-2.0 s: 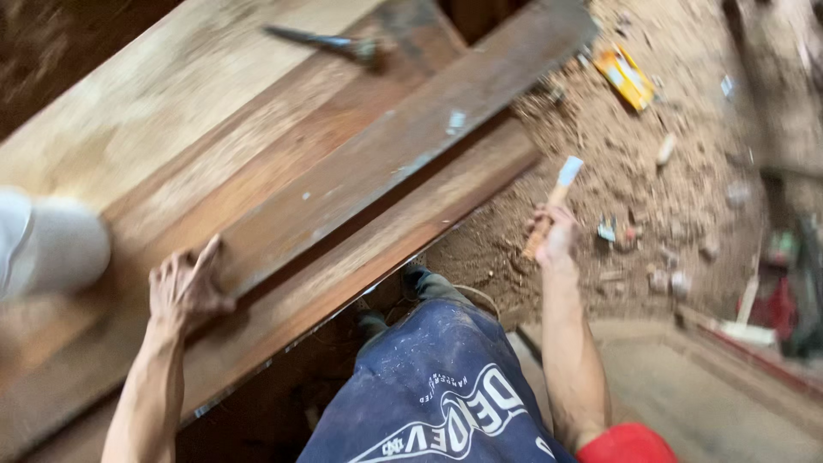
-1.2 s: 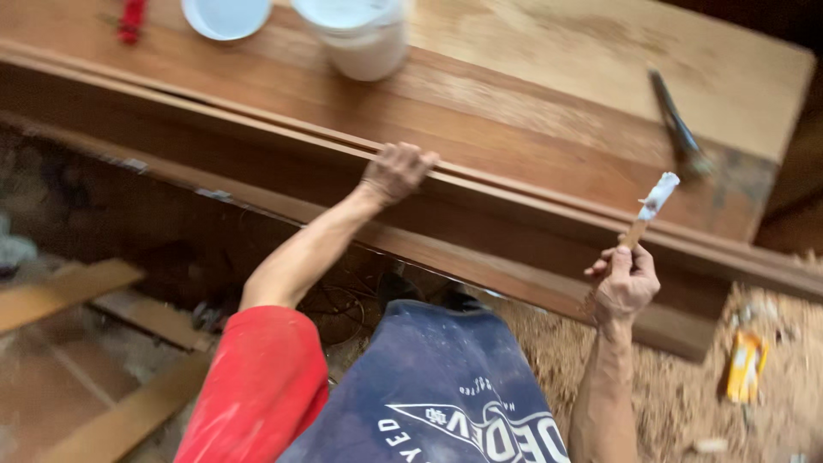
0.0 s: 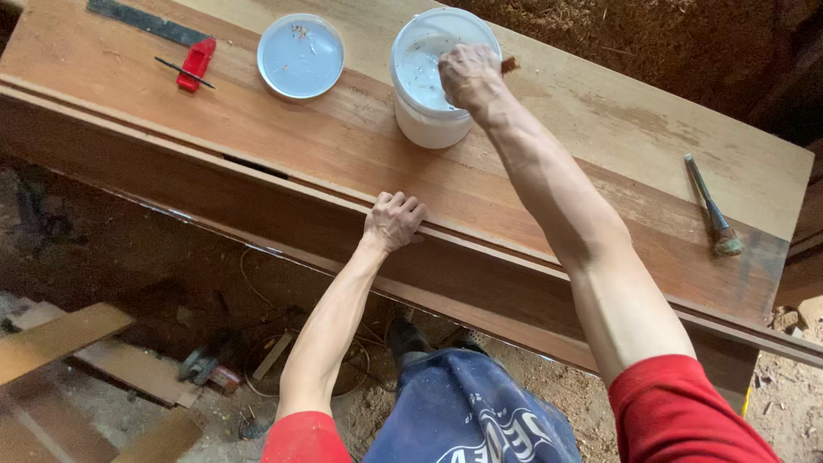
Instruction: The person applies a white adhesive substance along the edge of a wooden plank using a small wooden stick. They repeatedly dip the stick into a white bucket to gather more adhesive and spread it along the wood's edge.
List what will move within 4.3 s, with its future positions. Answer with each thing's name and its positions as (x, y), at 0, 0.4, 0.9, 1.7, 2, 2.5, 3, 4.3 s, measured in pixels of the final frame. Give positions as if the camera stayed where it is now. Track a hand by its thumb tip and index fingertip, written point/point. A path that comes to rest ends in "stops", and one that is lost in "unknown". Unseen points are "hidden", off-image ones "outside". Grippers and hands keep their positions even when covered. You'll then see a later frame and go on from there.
small wooden glue stick: (478, 72) (531, 110) (708, 329) (738, 362) (744, 368) (765, 373) (782, 375) (822, 383)
long grooved dark wooden plank: (418, 257) (440, 254) (473, 261) (499, 263) (489, 266) (496, 267) (482, 260) (495, 279)
left hand: (418, 215)/(415, 213) (430, 234)/(424, 214) (427, 229)/(424, 203) (457, 247)/(452, 218) (445, 244)/(427, 220) (456, 241)/(439, 217) (426, 207)/(422, 210) (441, 256)/(436, 232)
right hand: (458, 67)/(467, 85) (550, 123)/(544, 115) (724, 353)/(720, 338) (740, 382)/(740, 369) (742, 385)/(743, 374) (760, 392)/(760, 385) (777, 395)/(779, 389) (806, 401)/(811, 395)

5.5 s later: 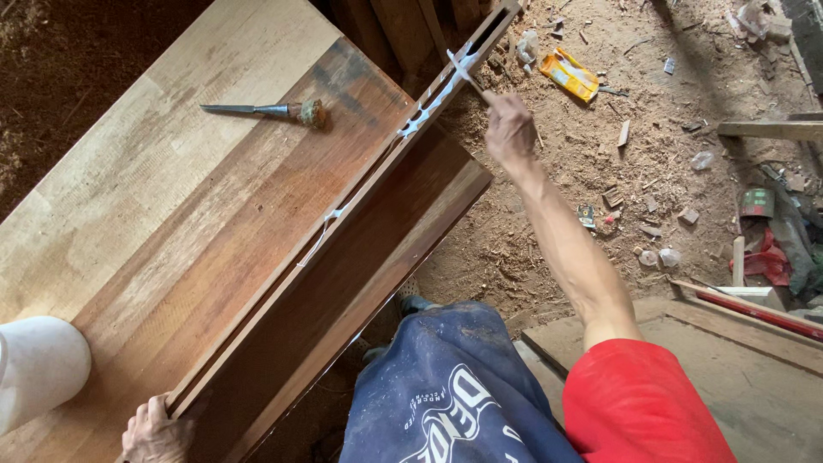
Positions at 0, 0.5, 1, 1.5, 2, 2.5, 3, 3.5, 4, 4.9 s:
small wooden glue stick: (475, 84) (476, 82) (447, 117) (427, 159) (439, 135) (456, 97) (418, 161) (393, 208) (377, 217) (425, 164)
left hand: (206, 394)/(169, 400) (204, 391)/(167, 403) (178, 389)/(164, 398) (194, 384)/(160, 391) (184, 391)/(164, 396) (162, 391)/(162, 397) (197, 390)/(167, 401) (207, 383)/(168, 396) stops
right hand: (497, 104)/(485, 94) (504, 100)/(492, 92) (475, 128)/(465, 126) (446, 186)/(440, 172) (473, 150)/(459, 143) (483, 115)/(471, 107) (446, 179)/(434, 166) (421, 231)/(409, 217) (412, 225)/(409, 227) (458, 176)/(446, 163)

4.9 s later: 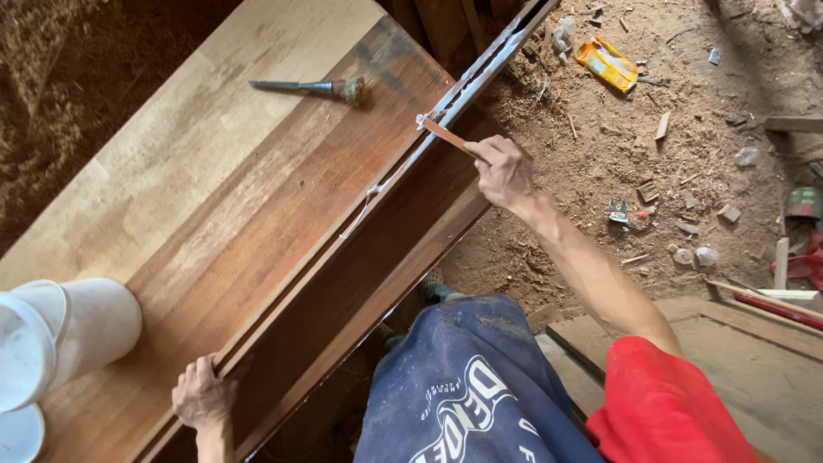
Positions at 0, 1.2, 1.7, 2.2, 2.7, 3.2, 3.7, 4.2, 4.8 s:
small wooden glue stick: (453, 139) (412, 101) (470, 75) (423, 165) (387, 223) (466, 132) (446, 160) (415, 160) (396, 152)
left hand: (249, 359)/(216, 367) (218, 364)/(218, 367) (229, 361)/(213, 367) (237, 346)/(217, 361) (236, 350)/(223, 360) (244, 352)/(224, 362) (252, 354)/(222, 365) (250, 358)/(218, 368) (246, 366)/(221, 372)
right hand: (487, 149)/(474, 137) (435, 87)/(440, 90) (499, 93)/(489, 94) (438, 192)/(430, 174) (410, 242)/(396, 226) (481, 153)/(470, 135) (463, 177)/(459, 168) (451, 166)/(451, 177) (404, 139)/(419, 135)

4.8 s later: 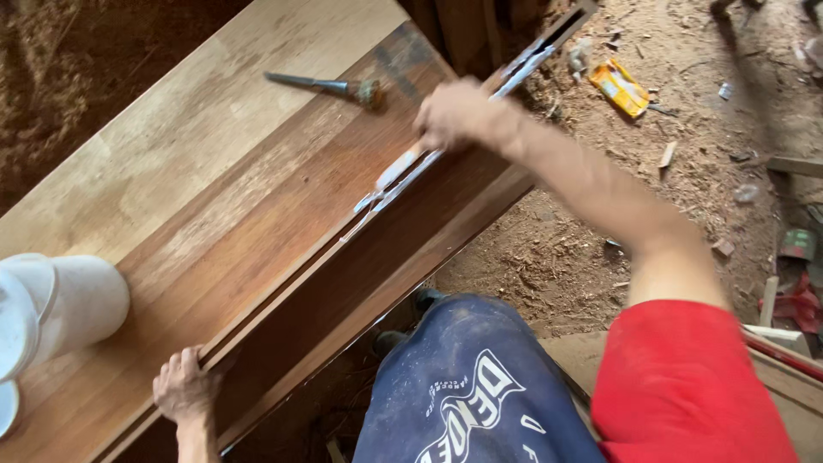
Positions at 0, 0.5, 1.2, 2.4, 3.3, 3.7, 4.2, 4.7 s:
small wooden glue stick: (414, 154) (548, 71) (486, 158) (73, 221) (300, 269) (383, 217) (390, 196) (440, 149)
long grooved dark wooden plank: (296, 302) (303, 306) (316, 291) (227, 381) (209, 348) (229, 333) (231, 333) (232, 325)
left hand: (223, 352)/(197, 356) (237, 355)/(212, 361) (238, 350)/(224, 336) (184, 376)/(173, 377) (155, 392)/(119, 390) (139, 385)/(126, 387) (127, 392)/(124, 389) (115, 389)/(121, 377)
right hand: (424, 143)/(438, 141) (572, 83)/(559, 70) (502, 166)/(494, 151) (56, 247)/(77, 240) (316, 286)/(317, 271) (400, 234)/(400, 227) (408, 213)/(408, 206) (453, 172)/(454, 166)

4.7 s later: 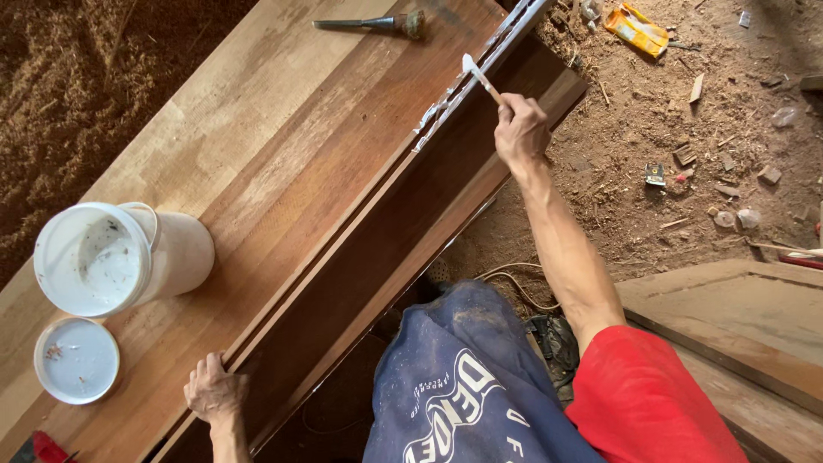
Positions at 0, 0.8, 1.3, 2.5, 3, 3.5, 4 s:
small wooden glue stick: (489, 86) (492, 81) (437, 163) (467, 150) (437, 159) (489, 100) (471, 147)
long grooved dark wooden plank: (309, 302) (310, 301) (311, 312) (306, 321) (311, 314) (307, 312) (317, 307)
left hand: (218, 368)/(222, 358) (224, 367)/(224, 358) (231, 369)/(228, 366) (255, 367)/(224, 376) (229, 372)/(228, 373) (237, 369)/(227, 368) (224, 368)/(229, 358)
right hand: (505, 106)/(505, 101) (503, 96)/(502, 91) (449, 183)/(450, 168) (480, 170)/(480, 159) (457, 167)/(453, 157) (506, 117)/(503, 109) (492, 163)/(484, 151)

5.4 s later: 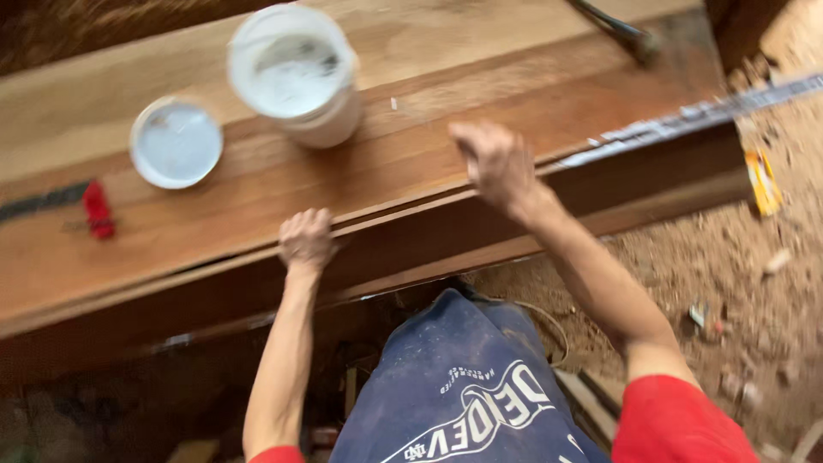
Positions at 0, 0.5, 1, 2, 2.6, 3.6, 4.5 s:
small wooden glue stick: hidden (350, 75) (492, 179) (555, 177) (595, 158) (527, 192) (505, 206)
long grooved dark wooden plank: (373, 242) (353, 258) (365, 232) (375, 217) (374, 222) (379, 220) (370, 223)
left hand: (327, 230)/(325, 223) (320, 230)/(318, 230) (300, 228)/(296, 225) (291, 216)/(295, 214) (286, 224)/(293, 220) (311, 223)/(301, 226) (303, 232)/(299, 223)
right hand: (465, 142)/(456, 134) (321, 91)/(318, 89) (505, 205)/(503, 189) (559, 204)/(564, 195) (595, 183)/(600, 174) (537, 214)/(540, 206) (518, 230)/(518, 221)

